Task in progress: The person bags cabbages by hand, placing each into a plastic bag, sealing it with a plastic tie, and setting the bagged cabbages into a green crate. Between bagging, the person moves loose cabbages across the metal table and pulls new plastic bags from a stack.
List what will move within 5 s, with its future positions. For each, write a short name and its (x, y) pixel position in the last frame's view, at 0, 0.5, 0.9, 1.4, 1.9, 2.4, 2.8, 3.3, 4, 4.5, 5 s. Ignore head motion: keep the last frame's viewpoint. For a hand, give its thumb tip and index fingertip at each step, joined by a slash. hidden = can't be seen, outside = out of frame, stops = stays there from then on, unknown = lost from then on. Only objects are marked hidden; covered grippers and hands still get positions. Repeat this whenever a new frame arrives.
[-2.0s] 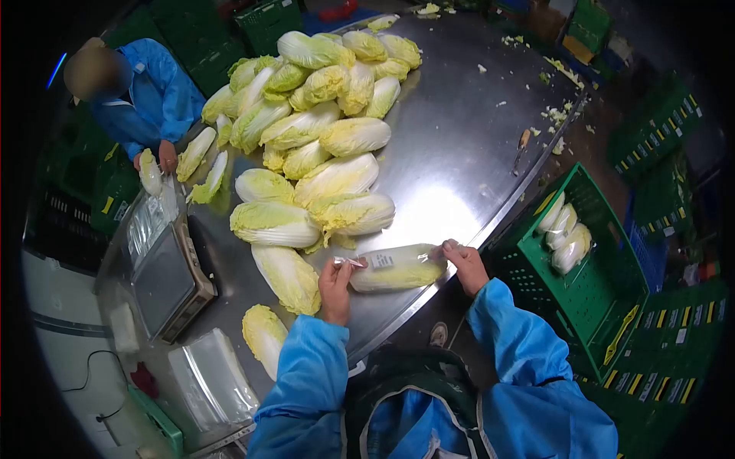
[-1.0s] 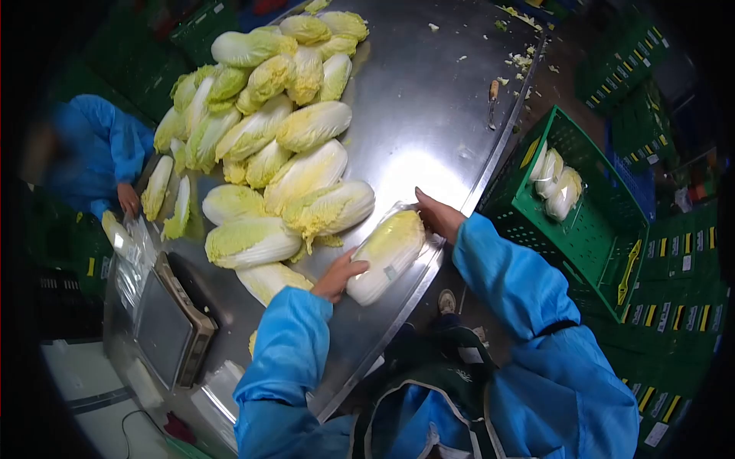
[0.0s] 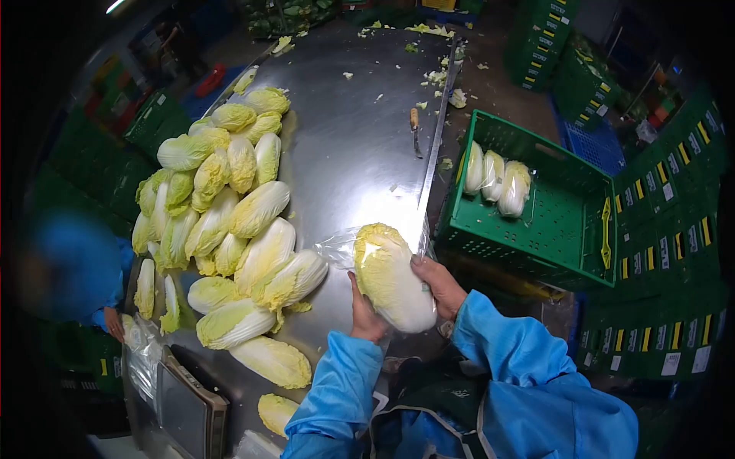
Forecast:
bagged napa cabbage: (394, 278) (437, 239) (554, 215) (527, 204) (529, 206) (537, 198) stops
large napa cabbage: (235, 324) (235, 324) (235, 324) (235, 324) (235, 324) (235, 324) (235, 324) (222, 324) (244, 334) (256, 317) (256, 317)
pale napa cabbage: (188, 151) (188, 151) (188, 151) (188, 151) (188, 151) (188, 151) (188, 151) (188, 151) (188, 151) (182, 150) (202, 133)
left hand: (350, 273)/(384, 258) (446, 216)/(436, 202) (547, 187)/(543, 194) (543, 216)/(537, 196) (541, 224)/(542, 204) (428, 252)/(420, 248) (286, 424)/(272, 425) (306, 427)/(263, 431) (254, 361)/(224, 357) (268, 353)/(239, 356) (275, 448)/(265, 458)
right hand: (415, 257)/(398, 261) (475, 214)/(458, 218) (576, 201)/(563, 199) (547, 197)/(537, 201) (553, 202)/(549, 207) (542, 150)/(535, 150) (312, 309)/(275, 266) (233, 350)/(204, 309) (216, 326)/(226, 312) (184, 164)/(192, 122) (207, 123)/(205, 130)

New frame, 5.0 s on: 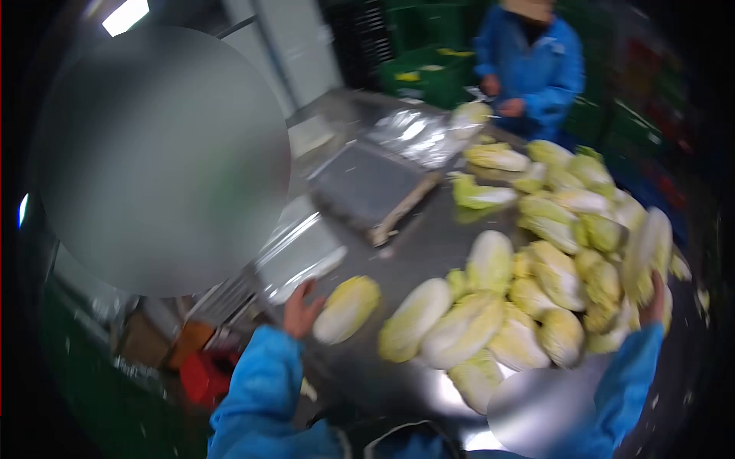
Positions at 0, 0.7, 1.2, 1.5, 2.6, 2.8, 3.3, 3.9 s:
pale napa cabbage: (647, 255) (308, 275) (282, 266) (285, 266) (456, 456) outside (558, 456) (537, 445)
green napa cabbage: (599, 232) (599, 232) (599, 232) (599, 232) (599, 232) (599, 232) (599, 232) (642, 246)
clear plastic bag with label: hidden (273, 239) (258, 226) (253, 223) (477, 440) outside (557, 449) (535, 438)
left hand: (321, 300)/(310, 281) (285, 258)/(287, 258) (272, 244)/(273, 243) (274, 246)/(276, 245) outside/(484, 456) outside (517, 450)/(520, 443) (504, 453)/(505, 451)
right hand: (657, 276)/(651, 269) (322, 290)/(318, 287) (298, 282)/(302, 275) (298, 278)/(307, 271) outside/(474, 453) outside outside/(553, 455) (652, 259)/(658, 242)

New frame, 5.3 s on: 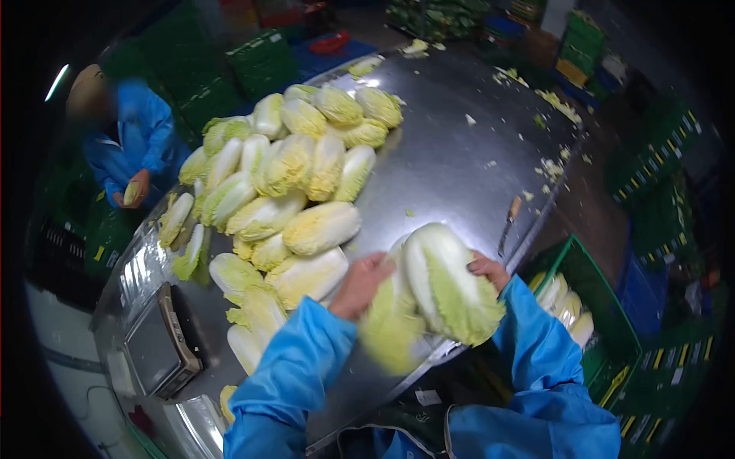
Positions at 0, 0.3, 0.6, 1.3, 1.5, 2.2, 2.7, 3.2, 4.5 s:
green napa cabbage: (452, 283) (489, 329) (440, 309) (397, 303) (411, 298) (490, 310) (472, 366) (424, 314) (397, 295)
clear plastic bag with label: hidden (454, 284) (454, 284) (454, 284) (454, 284) (454, 284) (454, 284) (436, 308) (425, 296)
long cabbage leaf: (392, 316) (388, 187) (395, 193) stops
curled cabbage leaf: hidden hidden hidden (485, 186) (495, 198) stops
small cabbage leaf: hidden hidden hidden hidden hidden (368, 252) (376, 202) (385, 152) (385, 152)
left hand: (393, 267)/(400, 262) (394, 160)/(389, 148) (414, 269)/(435, 265) (365, 277)/(388, 271) (373, 271)/(381, 264) (391, 226)/(377, 221) (433, 326)/(415, 302) (439, 328)/(435, 324) (399, 338)/(396, 337)
right hand: (469, 269)/(445, 254) (519, 325)/(483, 310) (455, 293)/(455, 262) (438, 245)/(446, 203) (418, 300)/(416, 265) (507, 316)/(488, 283) (485, 366)/(474, 349) (430, 321)/(443, 300) (441, 331)/(461, 298)

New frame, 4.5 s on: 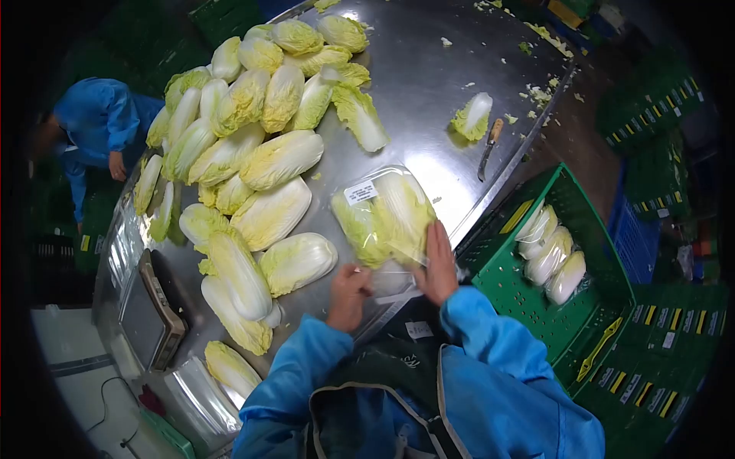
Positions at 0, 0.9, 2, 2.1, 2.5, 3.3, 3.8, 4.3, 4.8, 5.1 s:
pale napa cabbage: (405, 215) (401, 259) (406, 259) (406, 259) (406, 259) (410, 232) (415, 294) (412, 288) (406, 284) (405, 289)
green napa cabbage: (362, 225) (355, 259) (357, 269) (357, 269) (357, 269) (351, 242) (366, 308) (363, 303) (359, 297) (360, 297)
clear plastic bag with label: (385, 224) (381, 270) (382, 277) (383, 272) (383, 271) (380, 232) (394, 301) (392, 295) (385, 292) (386, 294)
thin plastic sealing strip: hidden (411, 327) (448, 378) hidden hidden hidden hidden hidden hidden hidden
left hand: (366, 272)/(363, 272) (355, 340)/(361, 345) (352, 339)/(355, 338) (341, 338)/(341, 330) (357, 331)/(356, 328) (273, 186)/(285, 189) (354, 333)/(357, 340) (358, 335)/(350, 326) (324, 347)/(314, 318) (379, 324)/(387, 304)
right hand: (413, 264)/(433, 226) (456, 294)/(457, 298) (443, 385)/(444, 383) (471, 383)/(472, 376) (444, 288)/(448, 290) (463, 135)/(439, 148) (450, 297)/(452, 305) (438, 279)/(439, 278) (433, 278)/(434, 279) (436, 276)/(442, 277)

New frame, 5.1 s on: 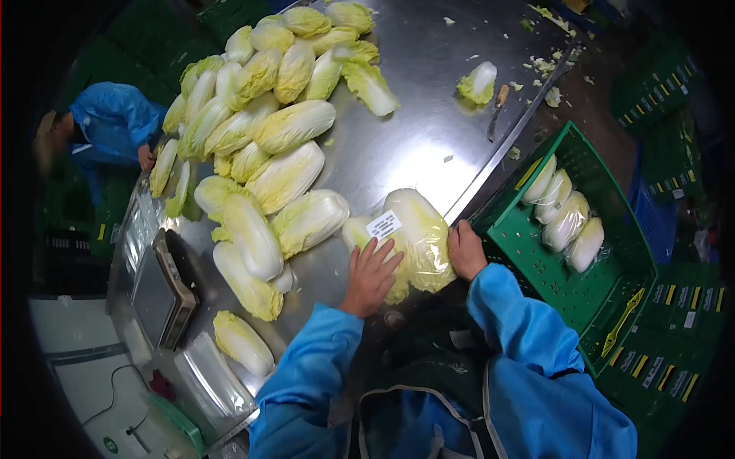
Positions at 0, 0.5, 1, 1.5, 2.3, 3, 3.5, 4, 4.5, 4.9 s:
bagged napa cabbage: (586, 244) (586, 244) (586, 244) (586, 244) (586, 244) (586, 244) (586, 244) (595, 288) (592, 284) (591, 279)
bagged napa cabbage: (566, 221) (566, 221) (566, 221) (576, 215) (572, 227) (598, 266) (599, 258) stops
pale napa cabbage: (418, 239) (423, 240) (416, 214) (514, 253) (595, 225) (604, 232) stops
green napa cabbage: (373, 255) (372, 258) (338, 217) (412, 225) (546, 208) (567, 220) stops
clear plastic bag with label: (399, 247) (398, 247) (376, 212) (459, 237) (563, 218) (575, 231) (575, 226) stops
left hand: (392, 278)/(400, 256) (365, 287)/(374, 270) (335, 220)/(328, 199) (438, 211)/(418, 183) (567, 198)/(561, 194) (584, 214)/(570, 204) (573, 231)/(578, 202) (580, 280)/(595, 263) (585, 272)/(576, 277) (588, 280)/(571, 275)
right hand: (450, 228)/(457, 231) (446, 225)/(443, 231) (450, 211)/(451, 227) (546, 223)/(570, 198) (573, 224)/(576, 206) (593, 258)/(606, 242) (607, 256)/(623, 251) (604, 282)/(621, 284) (605, 281)/(621, 281) (606, 275)/(621, 277)

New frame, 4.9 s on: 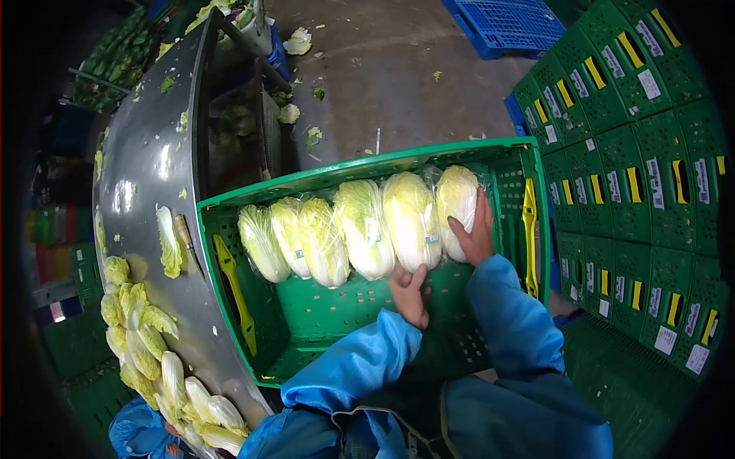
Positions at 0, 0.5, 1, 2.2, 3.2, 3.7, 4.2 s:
large napa cabbage: (216, 442) (216, 442) (216, 442) (216, 442) outside outside outside
left hand: (422, 267)/(406, 268) (426, 260)/(405, 263) (427, 259)/(401, 256) outside outside outside outside
right hand: (451, 221)/(482, 190) (454, 217)/(479, 195) (453, 223)/(479, 192) (202, 456)/(186, 438) outside outside outside

